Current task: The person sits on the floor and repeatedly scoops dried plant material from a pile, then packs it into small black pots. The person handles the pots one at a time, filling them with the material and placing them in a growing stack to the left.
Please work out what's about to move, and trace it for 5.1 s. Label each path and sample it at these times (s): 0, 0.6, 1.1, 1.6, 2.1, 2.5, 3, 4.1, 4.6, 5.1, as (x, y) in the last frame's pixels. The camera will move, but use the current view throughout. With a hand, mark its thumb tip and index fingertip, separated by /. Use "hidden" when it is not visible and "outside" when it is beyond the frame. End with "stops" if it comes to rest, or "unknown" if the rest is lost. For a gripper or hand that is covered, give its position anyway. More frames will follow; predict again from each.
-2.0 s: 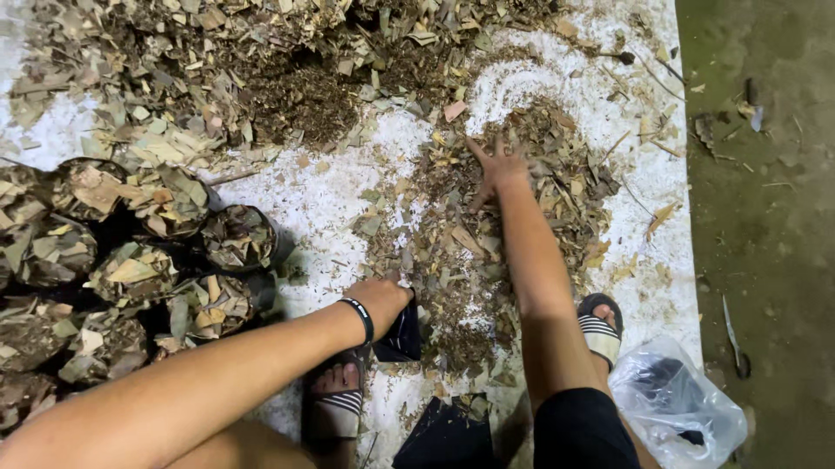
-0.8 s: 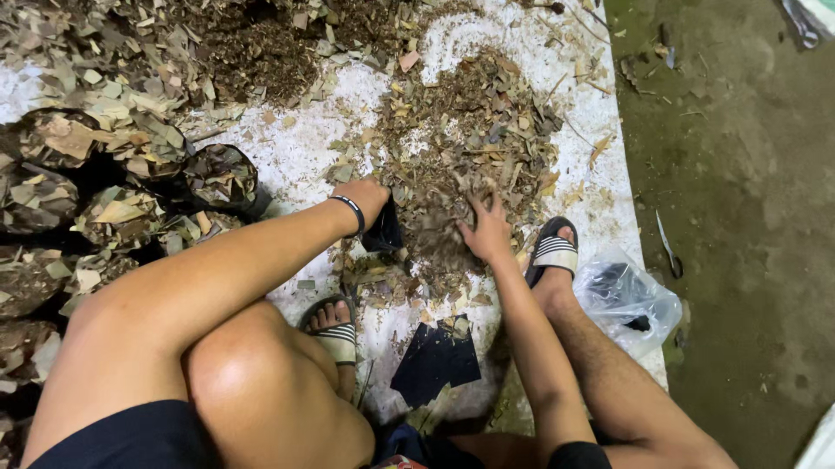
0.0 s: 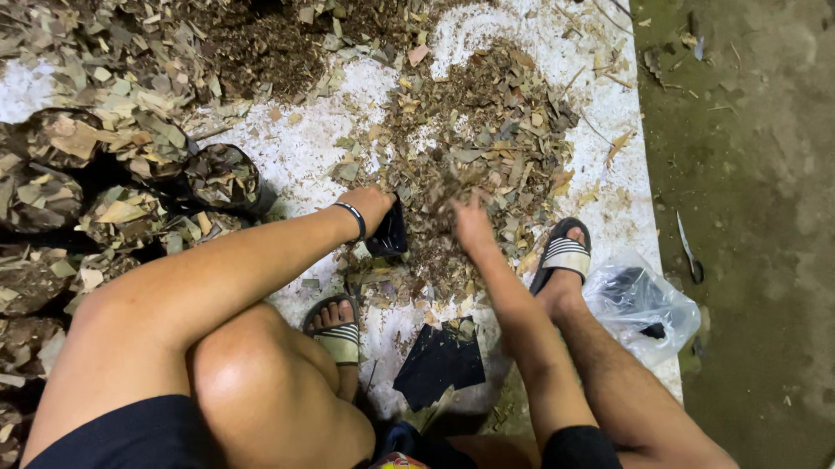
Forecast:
small black plastic grow bag: (389, 231) (381, 213) (373, 207) (374, 200) (377, 205) (396, 227) (388, 222) (398, 240) (391, 245) (389, 249)
left hand: (373, 222)/(385, 208) (362, 205)/(371, 192) (357, 197)/(363, 183) (354, 194)/(360, 178) (360, 201)/(366, 186) (378, 219)/(394, 203) (369, 215)/(385, 198) (380, 237)/(385, 225) (377, 237)/(383, 209) (373, 237)/(386, 209)
right hand: (462, 228)/(452, 201) (394, 280)/(396, 244) (420, 232)/(425, 207) (326, 277)/(326, 247) (447, 191)/(457, 159) (434, 242)/(418, 187) (452, 215)/(437, 201) (426, 218)/(438, 206) (384, 259)/(395, 228) (401, 260)/(394, 231)

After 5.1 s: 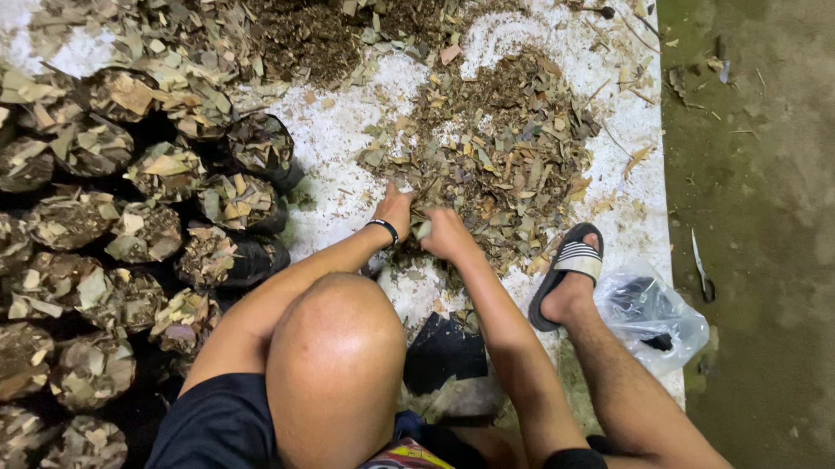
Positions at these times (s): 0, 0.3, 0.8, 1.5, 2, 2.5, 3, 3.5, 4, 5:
left hand: (403, 217)/(417, 193) (404, 225)/(418, 196) (413, 231)/(425, 204) (413, 233)/(414, 209) (404, 234)/(417, 206) (403, 232)/(417, 201) (405, 232)/(413, 197) (399, 234)/(413, 198) (399, 238)/(413, 201) (400, 228)/(410, 199)
right hand: (429, 240)/(424, 213) (420, 236)/(419, 217) (433, 226)/(431, 225) (423, 224)/(423, 209) (416, 237)/(417, 237) (421, 238)/(410, 219) (428, 243)/(424, 208) (417, 241)/(416, 233) (440, 207)/(435, 202) (450, 202)/(448, 187)

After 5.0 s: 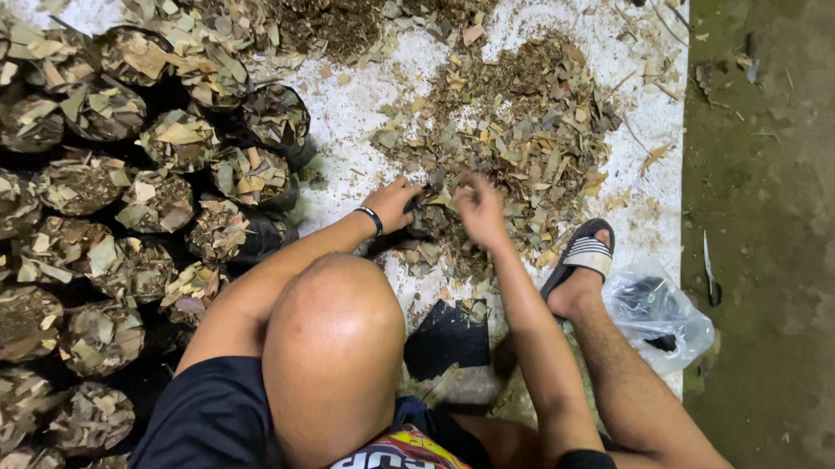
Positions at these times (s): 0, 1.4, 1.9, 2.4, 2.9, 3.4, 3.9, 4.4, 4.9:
small black plastic grow bag: (429, 214) (412, 220) stops
left hand: (408, 218)/(420, 189) (401, 210)/(398, 203) (393, 205)/(398, 202) (396, 213)/(395, 208) (400, 213)/(387, 210) (402, 210)/(395, 208) (393, 216)/(385, 214) (398, 215)/(390, 212) (397, 205)/(407, 194)
right hand: (462, 195)/(461, 179) (431, 218)/(419, 207) (428, 202)/(427, 198) (419, 250)/(403, 225) (409, 234)/(403, 224) (405, 234)/(404, 226) (420, 239)/(406, 229) (404, 239)/(400, 234) (451, 190)/(460, 160)

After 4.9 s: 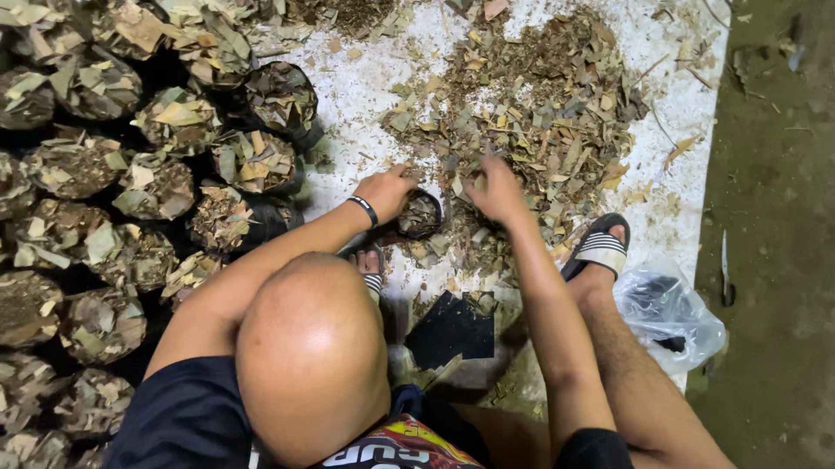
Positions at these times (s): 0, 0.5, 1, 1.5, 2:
left hand: (405, 195)/(415, 184) (410, 216)/(425, 183) (412, 212)/(427, 190) (412, 210)/(427, 187) (415, 212)/(426, 196)
right hand: (462, 182)/(473, 151) (469, 197)/(453, 180) (451, 201)/(461, 179) (437, 244)/(424, 204) (429, 220)/(431, 223)

